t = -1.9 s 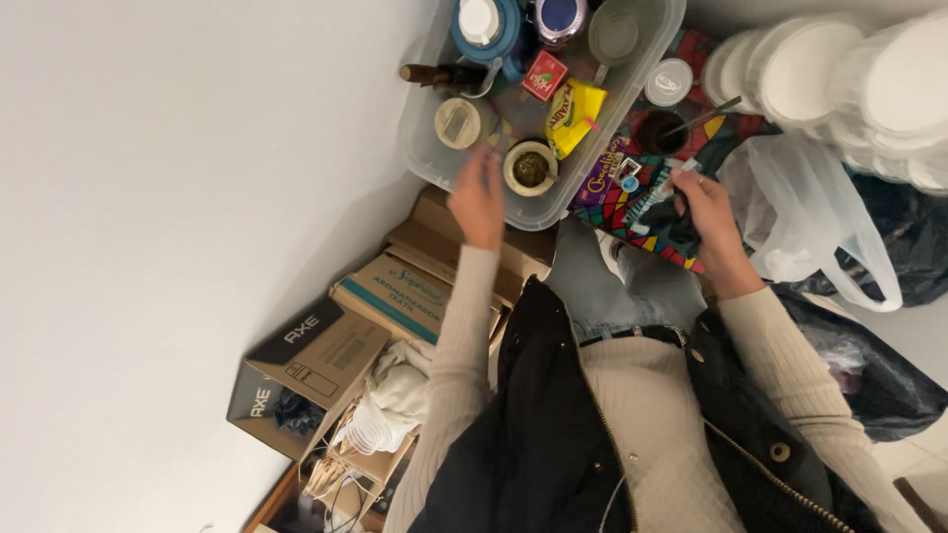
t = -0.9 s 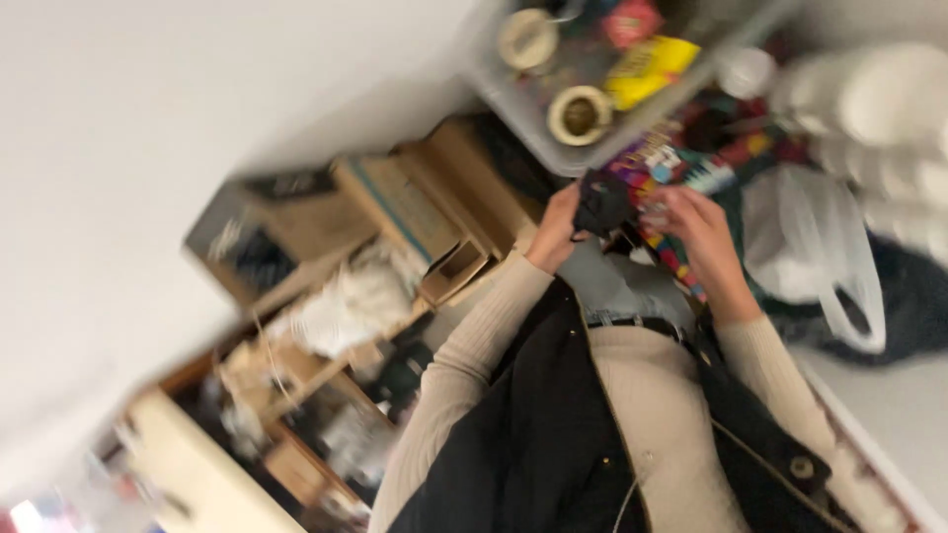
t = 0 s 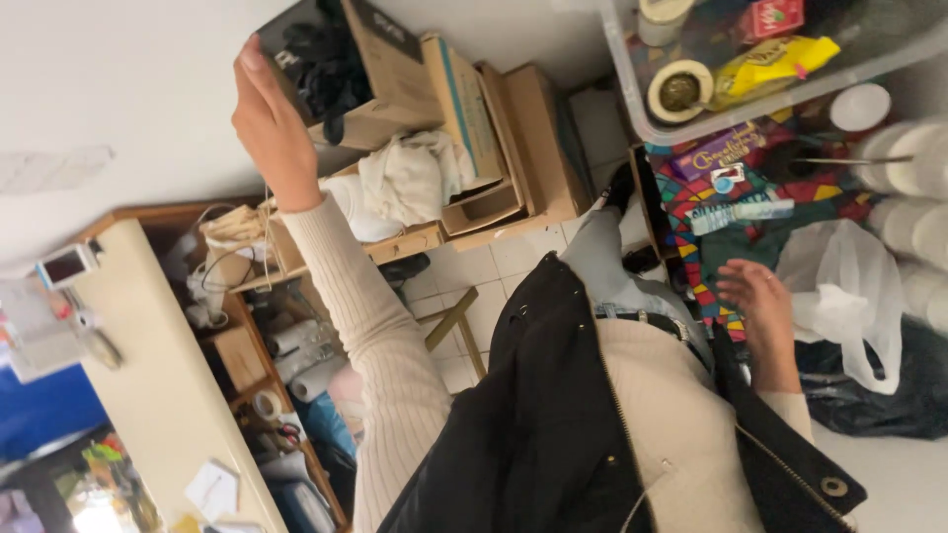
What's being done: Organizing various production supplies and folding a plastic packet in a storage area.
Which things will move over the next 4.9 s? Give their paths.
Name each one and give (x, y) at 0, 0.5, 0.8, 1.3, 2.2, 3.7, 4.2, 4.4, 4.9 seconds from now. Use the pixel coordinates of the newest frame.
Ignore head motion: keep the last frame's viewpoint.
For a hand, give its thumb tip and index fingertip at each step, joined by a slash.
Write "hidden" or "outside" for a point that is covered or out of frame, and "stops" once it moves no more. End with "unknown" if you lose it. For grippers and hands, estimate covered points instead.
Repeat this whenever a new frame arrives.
translucent white plastic bag: (841, 293) (841, 293) (870, 247) (824, 262) (835, 305) stops
purple cookie packet: (717, 152) (717, 152) (717, 152) (717, 152) (767, 226) (722, 236) (691, 231) stops
dark mate cup with metal straw: (776, 160) (776, 160) (776, 160) (776, 160) (776, 160) (825, 102) (745, 60) (740, 65) (741, 70)
left hand: (249, 62)/(256, 35) (639, 214)/(637, 188) (733, 283)/(747, 256) (694, 231)/(698, 209) (729, 243)/(763, 204) (689, 260)/(730, 212) (667, 260)/(692, 210) stops
right hand: (748, 266)/(733, 262) (771, 314)/(838, 323) (841, 265)/(909, 277) (793, 295)/(825, 277) (786, 220)/(824, 195) (780, 155)/(840, 90) (733, 94)/(737, 53) (739, 91)/(735, 62) (748, 88)/(723, 57)

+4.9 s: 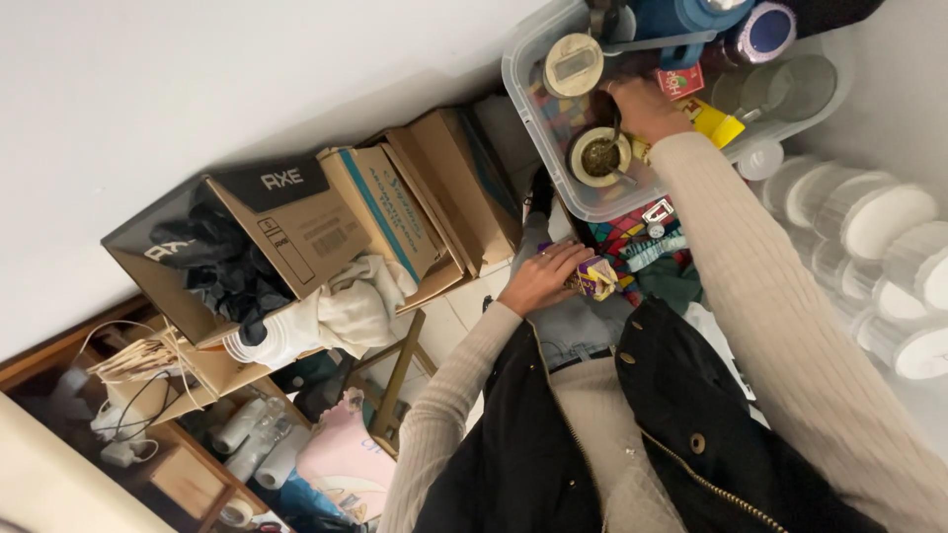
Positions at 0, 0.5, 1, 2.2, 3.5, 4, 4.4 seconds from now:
purple cookie packet: (592, 277) (615, 211) (630, 100) (619, 63) stops
light blue and white packet: (653, 250) (653, 250) (653, 250) (653, 250) (537, 72) (521, 83) (525, 90)
left hand: (575, 290)/(591, 248) (601, 232)/(586, 186) (569, 209)/(561, 186) (542, 221)/(540, 205) (548, 237)/(546, 227) (530, 232)/(527, 221) (527, 230)/(526, 217)
right hand: (624, 117)/(597, 86) (602, 230)/(618, 185) (648, 129)/(632, 95) (757, 202)/(759, 196) (527, 101)/(550, 69) (534, 130)/(516, 92) (536, 137)/(519, 88)

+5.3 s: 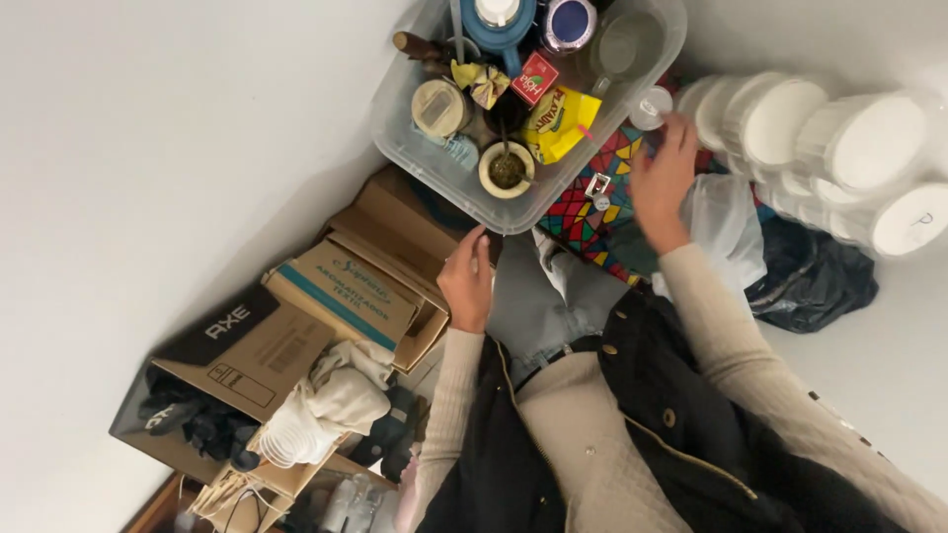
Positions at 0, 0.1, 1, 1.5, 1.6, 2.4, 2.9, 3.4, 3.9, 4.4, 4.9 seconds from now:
light blue and white packet: (456, 148) (456, 148) (447, 143) (443, 141) (441, 139) (444, 126) (443, 120) (531, 97) (541, 109) stops
jar with white lid: (649, 108) (645, 116) (735, 223) (537, 154) (508, 151) (478, 153) (473, 148) (487, 145) (496, 143) stops
left hand: (483, 239)/(479, 227) (494, 236)/(490, 223) (493, 152)/(490, 151) (430, 150)/(443, 138) (428, 146)/(442, 130) (422, 125)/(429, 115) (419, 139)/(430, 113) (488, 140)/(463, 133) (518, 155)/(472, 147) (517, 156)/(462, 131) (497, 119)/(443, 109)
right hand: (642, 149)/(655, 122) (627, 139)/(660, 90) (704, 233)/(756, 204) (537, 168)/(565, 117) (513, 160)/(532, 113) (489, 172)/(480, 130) (514, 105)/(515, 84) (528, 110)/(544, 78) (526, 120)/(555, 103) stops

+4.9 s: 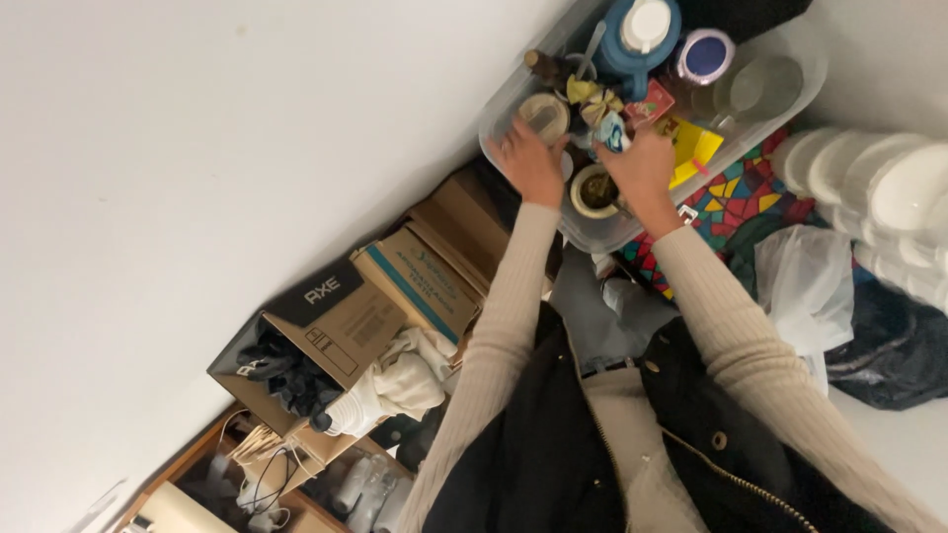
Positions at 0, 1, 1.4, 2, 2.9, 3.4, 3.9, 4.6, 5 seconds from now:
purple cookie packet: (592, 99) (592, 99) (592, 99) (592, 99) (592, 99) (592, 99) (592, 99) (592, 99) (592, 78)
light blue and white packet: (609, 133) (605, 128) (591, 141) (574, 120) (597, 137) stops
knife with light blue handle: hidden hidden hidden outside hidden hidden outside (610, 143) (488, 220)
left hand: (566, 134)/(515, 119) (567, 145)/(535, 91) (565, 147)/(535, 90) (549, 117)/(538, 95) (550, 115)/(551, 95) (559, 121)/(559, 107) (555, 124)/(552, 108) (628, 142)/(640, 116) (500, 210)/(505, 198)
right hand: (595, 141)/(626, 130) (588, 138)/(619, 138) (578, 147)/(606, 137) (572, 137)/(586, 136) outside outside outside (722, 152)/(691, 149) (582, 81)/(585, 70)

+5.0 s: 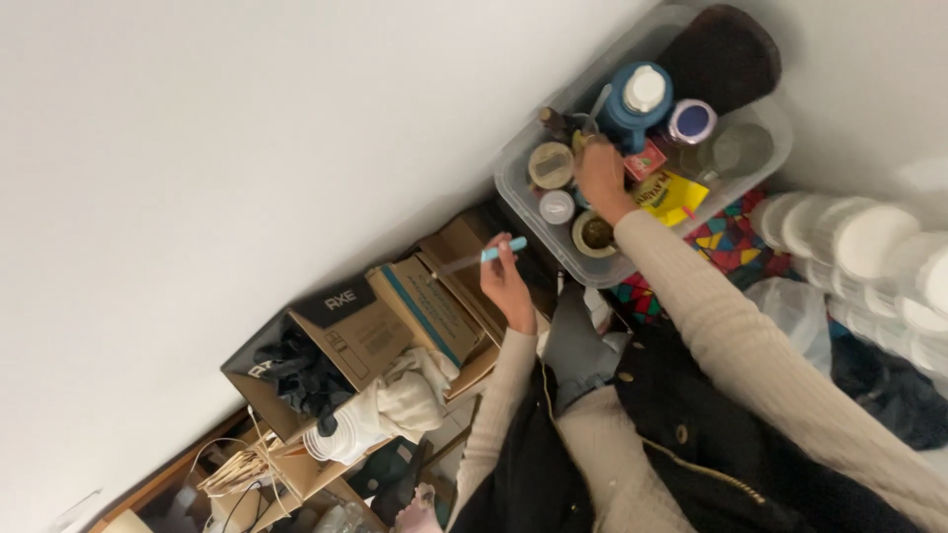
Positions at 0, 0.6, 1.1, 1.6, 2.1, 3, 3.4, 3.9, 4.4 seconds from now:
purple cookie packet: (587, 145) (596, 134) hidden hidden hidden hidden hidden hidden (644, 324)
knife with light blue handle: (486, 255) (486, 260) (488, 254) (498, 252) (501, 252) (524, 238) (533, 228) (579, 263) (577, 316)
white plastic cup with utensils: (581, 127) (581, 127) (581, 127) (586, 123) (571, 126) (574, 150) (569, 217) (598, 306) (595, 347)
left hand: (501, 245)/(505, 236) (502, 249)/(505, 240) (505, 242)/(508, 234) (514, 239)/(516, 230) (517, 238)/(519, 230) (544, 219)/(536, 209) (548, 229)/(547, 213) (593, 287)/(587, 280) (584, 331)/(570, 334)
right hand: (579, 146)/(582, 138) (586, 147)/(596, 147) (589, 149)/(593, 153) (593, 133)/(597, 123) (584, 137)/(598, 116) (595, 135)/(601, 128) (600, 192)/(603, 190) (615, 284)/(617, 272) (607, 324)/(611, 313)

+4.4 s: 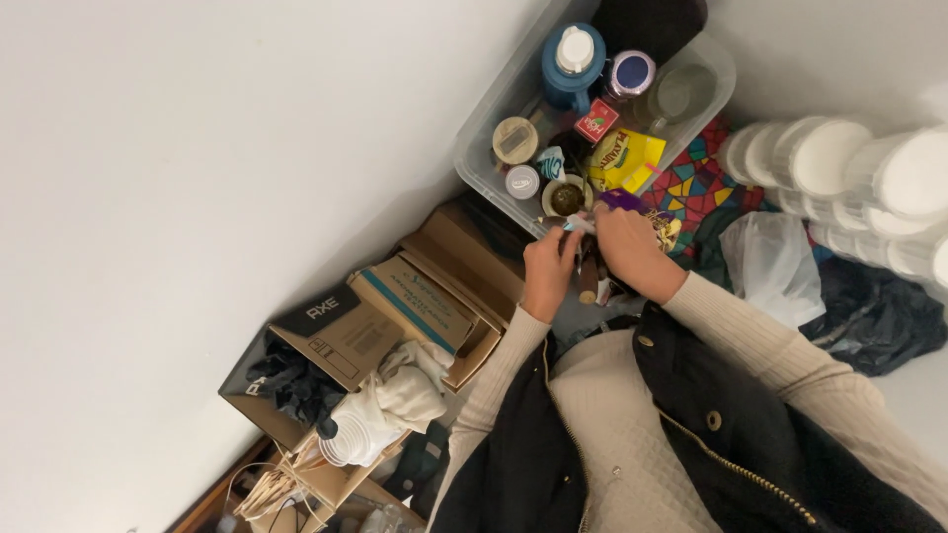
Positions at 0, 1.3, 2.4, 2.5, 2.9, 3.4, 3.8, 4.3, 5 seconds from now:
purple cookie packet: (640, 218) (726, 219) (782, 149) (788, 141) (788, 141) (788, 141) (788, 141) (788, 141) hidden
knife with light blue handle: (572, 227) (580, 201) outside outside hidden hidden hidden hidden hidden
white plastic cup with utensils: (588, 237) (597, 217) (664, 7) outside outside (584, 15) (590, 38) (583, 18) (582, 17)
blue thermos with white cap: (573, 59) (573, 59) (558, 49) (556, 48) (566, 44) (566, 44) (574, 42) (565, 39) (582, 27)
left hand: (578, 231)/(566, 239) (586, 204)/(586, 181) (567, 100)/(554, 97) (567, 101)/(554, 96) (569, 95)/(552, 83) (571, 96)/(564, 91) (575, 97)/(564, 86) (570, 90)/(551, 78) (588, 66)/(542, 37)
right hand: (603, 227)/(605, 216) (592, 239)/(600, 185) (641, 36)/outside (625, 13)/outside (569, 7)/outside (569, 18)/outside (567, 48)/(611, 32) (569, 30)/(567, 16) outside

